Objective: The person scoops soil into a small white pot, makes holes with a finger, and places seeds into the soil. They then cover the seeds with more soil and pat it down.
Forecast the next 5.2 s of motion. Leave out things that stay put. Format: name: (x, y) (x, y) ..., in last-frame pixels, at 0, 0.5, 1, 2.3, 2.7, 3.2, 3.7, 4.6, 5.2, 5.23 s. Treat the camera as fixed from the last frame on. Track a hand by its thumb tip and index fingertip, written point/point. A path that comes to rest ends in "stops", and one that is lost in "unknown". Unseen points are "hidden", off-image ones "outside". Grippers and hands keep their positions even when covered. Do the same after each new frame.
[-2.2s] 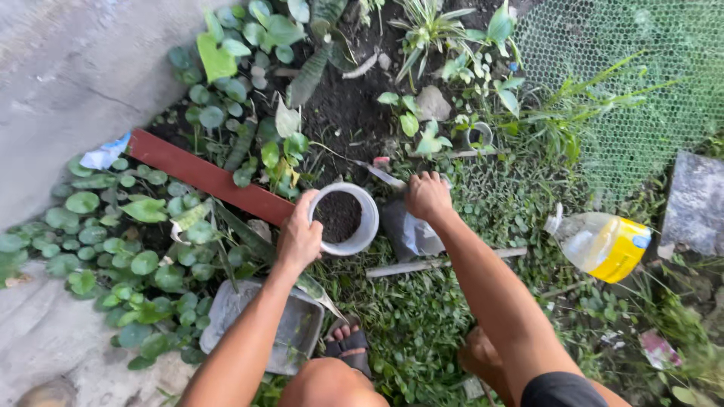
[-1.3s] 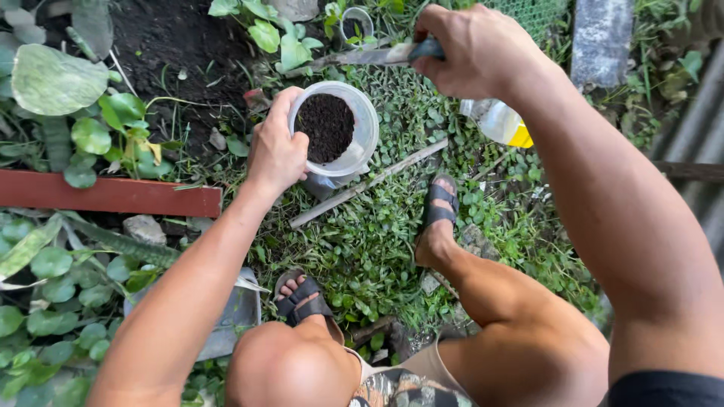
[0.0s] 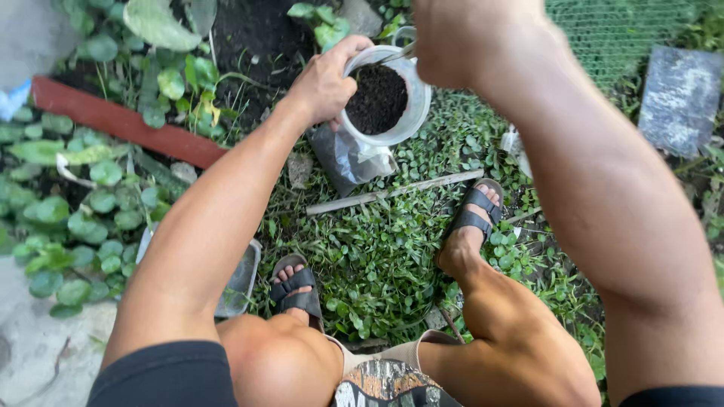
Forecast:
small white plastic pot: (384, 96) (433, 107) (416, 129) stops
blue-handled knife: (405, 53) (463, 106) (435, 124) (439, 120) (432, 135) (420, 133) (443, 131) (443, 153) (432, 135) (431, 138)
left hand: (341, 86)/(371, 52) (400, 97)/(421, 65) (388, 136)/(386, 112) (392, 139)/(392, 109) (392, 140)/(391, 112) (395, 143)/(392, 111) (400, 145)/(392, 116) (399, 145)/(391, 116) stops
right hand: (418, 65)/(442, 44) (479, 132)/(484, 132) (441, 130)/(442, 136) (449, 135)/(442, 128) (448, 149)/(434, 138) (429, 142)/(422, 139) (452, 137)/(457, 139) (447, 142)/(450, 147) (433, 137)/(440, 142) (432, 138)/(439, 144)

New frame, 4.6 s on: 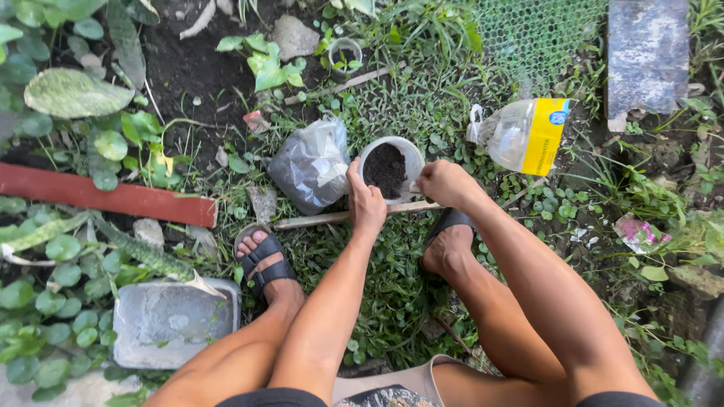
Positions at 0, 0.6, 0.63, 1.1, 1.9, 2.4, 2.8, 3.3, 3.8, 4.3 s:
blue-handled knife: (415, 188) (400, 173) (401, 176) (399, 162) (399, 184) (406, 185) (406, 177) (417, 166) (405, 188) (416, 174)
right hand: (418, 177)/(421, 179) (402, 175)/(411, 177) (401, 177)/(410, 180) (407, 169)/(411, 167) (410, 181)/(405, 175) (413, 182)/(412, 178) (418, 179)/(420, 180) (427, 167)/(431, 166) (410, 186)/(417, 184) (429, 178)/(433, 177)

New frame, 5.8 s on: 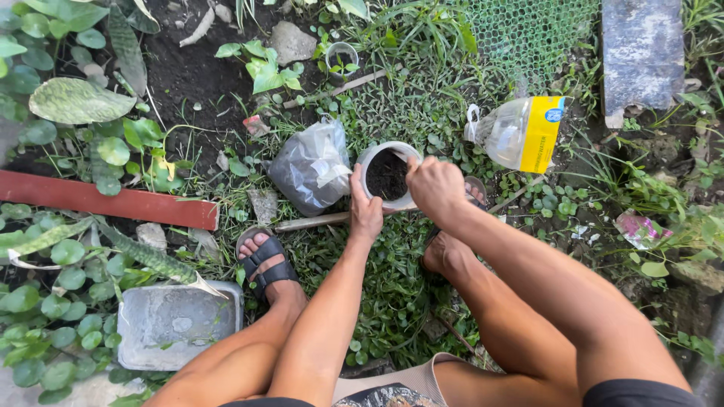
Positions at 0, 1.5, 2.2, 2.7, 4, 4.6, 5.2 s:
blue-handled knife: (407, 159) (418, 193) (424, 164) (392, 190) (403, 181) (414, 183) (403, 187)
right hand: (420, 175)/(417, 160) (426, 187)/(416, 193) (437, 178)/(428, 167) (395, 193)/(396, 185) (415, 189)/(413, 184) (422, 188)/(416, 182) (413, 187)/(406, 185)

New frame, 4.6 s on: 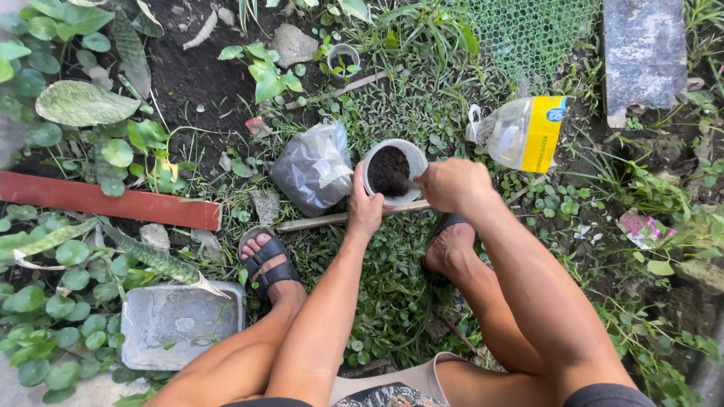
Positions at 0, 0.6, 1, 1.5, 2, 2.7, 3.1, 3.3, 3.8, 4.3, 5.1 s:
blue-handled knife: (415, 184) (404, 189) (405, 173) (399, 186) (404, 183) (413, 181) (418, 182) (422, 169) (413, 187) (424, 179) (395, 187)
left hand: (377, 196)/(361, 160) (373, 194)/(361, 158) (375, 198)/(364, 161) (375, 196)/(364, 159) (375, 196)/(361, 158) (375, 201)/(366, 166) (373, 199)/(364, 161) (373, 198)/(363, 162) (374, 199)/(366, 164) (368, 183)/(363, 177) (371, 184)/(364, 164)
right hand: (423, 189)/(417, 183) (414, 188)/(407, 187) (415, 181)/(406, 173) (410, 190)/(404, 182) (408, 182)/(413, 190) (420, 182)/(426, 188) (428, 179)/(418, 183) (428, 170)/(424, 169) (420, 185)/(428, 194) (431, 177)/(427, 176) (400, 190)/(400, 185)

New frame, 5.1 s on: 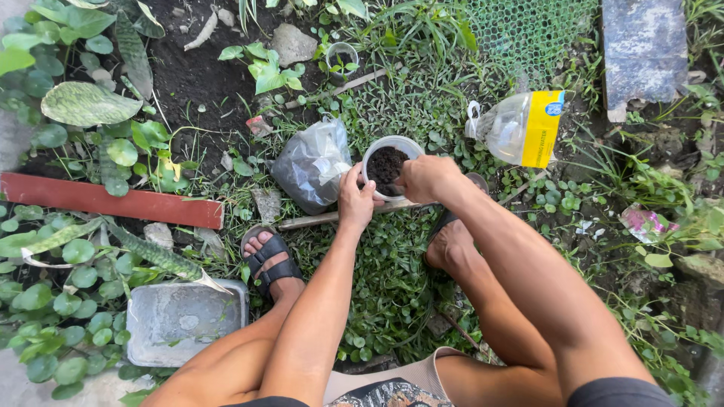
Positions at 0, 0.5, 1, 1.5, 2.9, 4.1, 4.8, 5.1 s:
small white plastic pot: (393, 166) (399, 169) (407, 180) (409, 182) (401, 167) (399, 149) (397, 155) (395, 158)
blue-handled knife: (396, 185) (389, 183) (431, 165) (406, 196) (425, 170) (454, 147) (462, 162) (475, 187)
left hand: (373, 183)/(365, 163) (380, 191)/(372, 177) (392, 208)/(375, 164) (399, 213)/(389, 163) (388, 197)/(369, 160) (365, 158)/(372, 126) (366, 164)/(369, 129) (353, 158)/(351, 133)
right hand: (402, 189)/(401, 183) (387, 187)/(387, 181) (424, 165)/(425, 164) (409, 196)/(404, 189) (419, 183)/(413, 175) (473, 195)/(440, 180) (477, 176)/(468, 169) (501, 198)/(484, 185)

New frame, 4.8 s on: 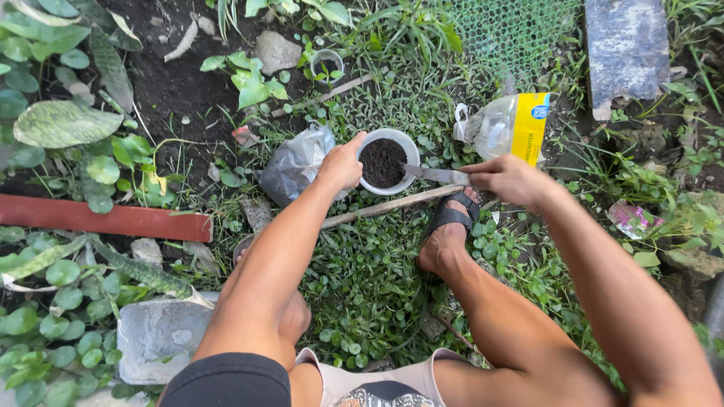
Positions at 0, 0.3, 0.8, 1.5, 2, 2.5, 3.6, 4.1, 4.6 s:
blue-handled knife: (449, 176) (463, 200) (380, 242) (347, 259) stops
clear plastic bag of soil: (295, 165) (299, 171) (308, 179) (305, 184) (309, 185) (310, 197) (451, 206) (434, 200) (440, 198)
left hand: (358, 169)/(360, 133) (344, 163)/(341, 138) (317, 160)/(297, 139) (293, 169)/(292, 157) (305, 154)/(301, 152) (310, 151)/(312, 151) (441, 223)/(441, 216) (413, 212)/(411, 220) (421, 219)/(437, 221)
right hand: (468, 180)/(460, 171) (492, 202)/(475, 188) (406, 241)/(390, 231) (343, 175)/(341, 168) (348, 228)/(333, 218) (337, 190)/(334, 197) (463, 154)/(477, 146) (451, 132)/(458, 114) (447, 122)/(451, 111)

